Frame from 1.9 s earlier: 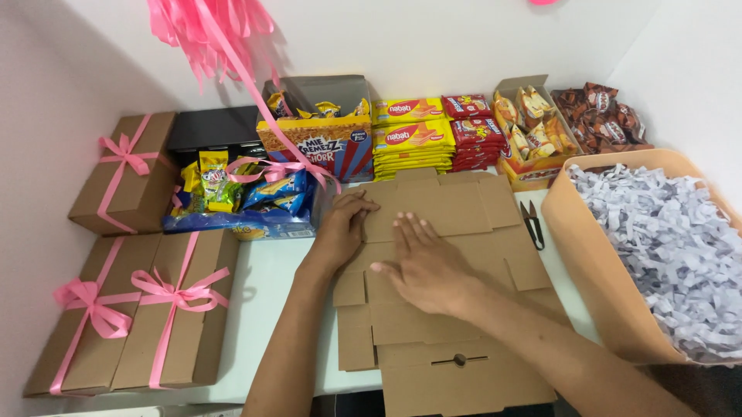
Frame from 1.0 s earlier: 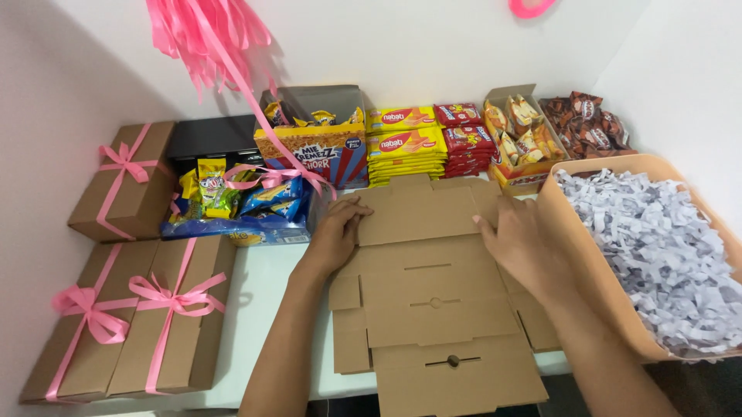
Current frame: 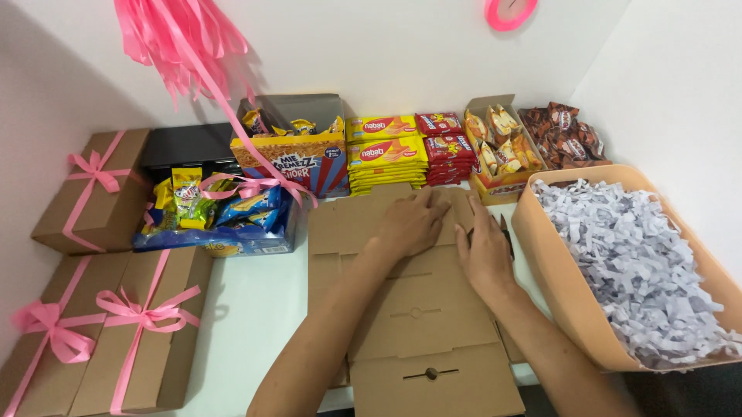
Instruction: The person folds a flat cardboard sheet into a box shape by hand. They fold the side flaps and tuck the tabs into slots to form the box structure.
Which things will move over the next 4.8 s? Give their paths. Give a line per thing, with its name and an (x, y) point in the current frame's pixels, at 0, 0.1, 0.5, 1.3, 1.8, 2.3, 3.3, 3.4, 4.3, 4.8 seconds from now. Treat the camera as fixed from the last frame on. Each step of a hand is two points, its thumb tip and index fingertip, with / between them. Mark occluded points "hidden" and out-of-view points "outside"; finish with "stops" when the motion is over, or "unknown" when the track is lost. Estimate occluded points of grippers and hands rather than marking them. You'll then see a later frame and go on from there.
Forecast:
left hand: (440, 219)/(448, 207) (441, 219)/(448, 206) (436, 209)/(437, 214) (432, 216)/(439, 206) (434, 215)/(440, 205) (434, 215)/(439, 204) (435, 215)/(440, 207) (435, 215)/(439, 206) (430, 217)/(438, 206) (347, 228)/(320, 212)
right hand: (458, 223)/(472, 193) (460, 224)/(472, 195) (452, 233)/(445, 212) (433, 251)/(443, 233) (440, 214)/(439, 204) (450, 238)/(444, 232) (441, 217)/(440, 208) (442, 219)/(439, 207) (434, 224)/(437, 212) (429, 223)/(433, 208)

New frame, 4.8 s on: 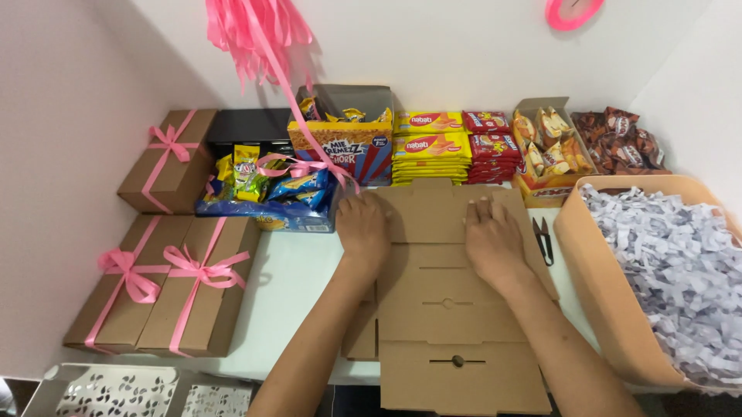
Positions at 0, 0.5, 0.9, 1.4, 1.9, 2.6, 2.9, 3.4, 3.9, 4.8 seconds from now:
left hand: (386, 216)/(362, 198) (388, 218)/(354, 185) (393, 216)/(359, 195) (385, 181)/(381, 187) (408, 219)/(395, 204) (390, 222)/(391, 204) (388, 221)/(390, 205) (384, 226)/(390, 209) (390, 228)/(389, 209) (385, 224)/(388, 213)
right hand: (468, 217)/(473, 204) (467, 216)/(471, 205) (468, 216)/(471, 204) (469, 216)/(471, 204) (468, 217)/(472, 206) (476, 215)/(473, 207) (486, 216)/(478, 212) (481, 215)/(476, 203) (490, 221)/(477, 205) (487, 221)/(484, 215)

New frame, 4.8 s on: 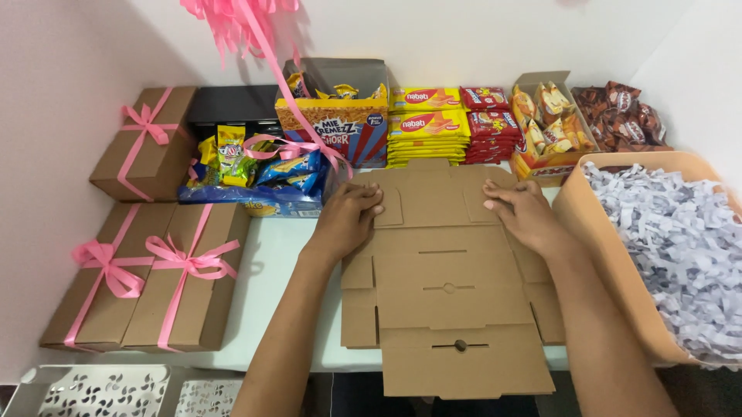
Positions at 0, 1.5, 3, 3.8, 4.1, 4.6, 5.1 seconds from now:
left hand: (381, 207)/(385, 196) (383, 217)/(379, 190) (475, 216)/(474, 192) stops
right hand: (486, 202)/(483, 196) (494, 201)/(487, 184) (479, 204)/(472, 200) (480, 195)/(473, 193) (486, 221)/(478, 215) (479, 191)/(474, 187) (482, 206)/(480, 200)

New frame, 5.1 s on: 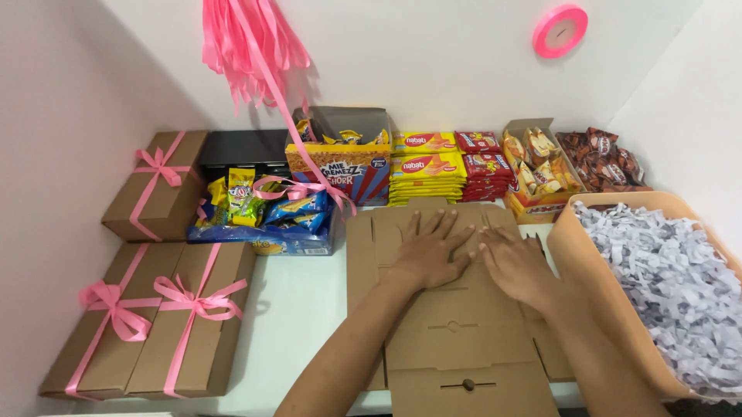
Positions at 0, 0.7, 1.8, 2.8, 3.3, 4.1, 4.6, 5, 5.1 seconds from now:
left hand: (472, 255)/(473, 229) (471, 254)/(472, 229) (473, 254)/(473, 228) (433, 265)/(424, 220) (452, 296)/(429, 263) (458, 293)/(430, 276) (451, 292)/(430, 290) (445, 297)/(434, 263) (446, 297)/(435, 273)
right hand: (482, 243)/(479, 237) (479, 242)/(473, 235) (483, 245)/(477, 235) (473, 235)/(477, 226) (375, 280)/(374, 270) (373, 276)/(374, 265) (372, 248)/(372, 241) (379, 266)/(373, 254) (373, 259)/(370, 246)

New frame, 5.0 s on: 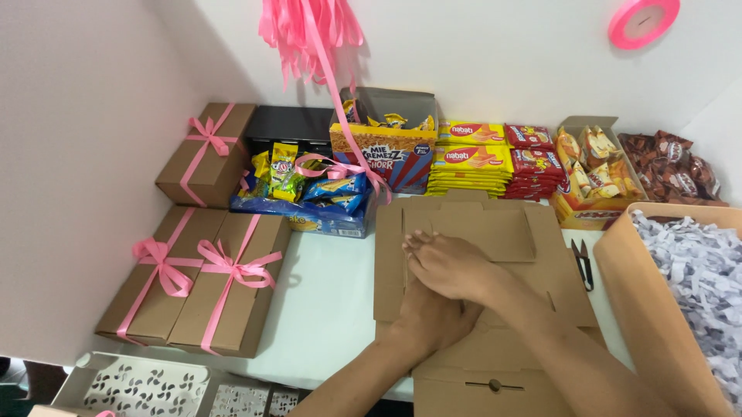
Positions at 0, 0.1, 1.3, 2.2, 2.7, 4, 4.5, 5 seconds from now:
brown die-cut cardboard box sheet: (478, 281) (476, 281) (471, 280) (463, 235) (466, 235) (472, 232) (464, 228) (463, 229)
left hand: (477, 293)/(467, 258) (477, 293)/(467, 268) (406, 223)/(390, 204) (408, 181)/(401, 163) (394, 199)/(395, 181) (425, 279)/(416, 266) (420, 244)/(397, 222) (412, 242)/(407, 238)
right hand: (410, 255)/(404, 243) (405, 247)/(402, 234) (536, 227)/(542, 216) (515, 189)/(526, 177) (554, 234)/(551, 221) (531, 295)/(535, 271) (515, 249)/(535, 235) (478, 281)/(501, 256)

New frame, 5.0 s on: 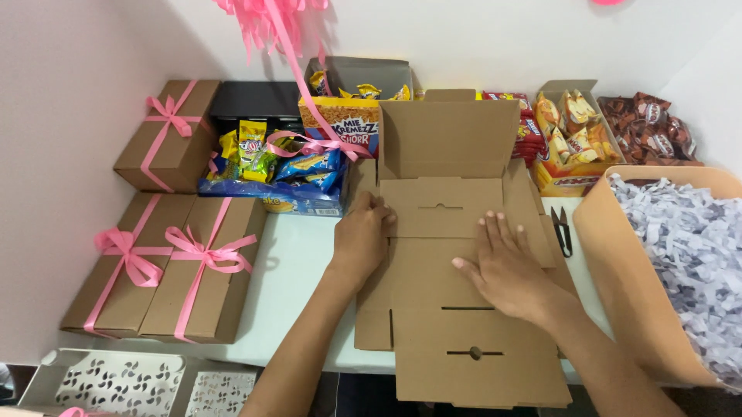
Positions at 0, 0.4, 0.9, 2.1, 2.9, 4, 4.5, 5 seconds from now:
left hand: (391, 220)/(386, 216) (377, 228)/(386, 223) (376, 224)/(385, 219) (376, 214)/(388, 216) (381, 214)/(384, 217) stops
right hand: (457, 255)/(480, 229) (374, 263)/(397, 235) (469, 252)/(491, 232) (412, 266)/(443, 221) (447, 254)/(478, 224) (388, 266)/(413, 229) (448, 261)/(469, 228) (389, 261)/(397, 230)

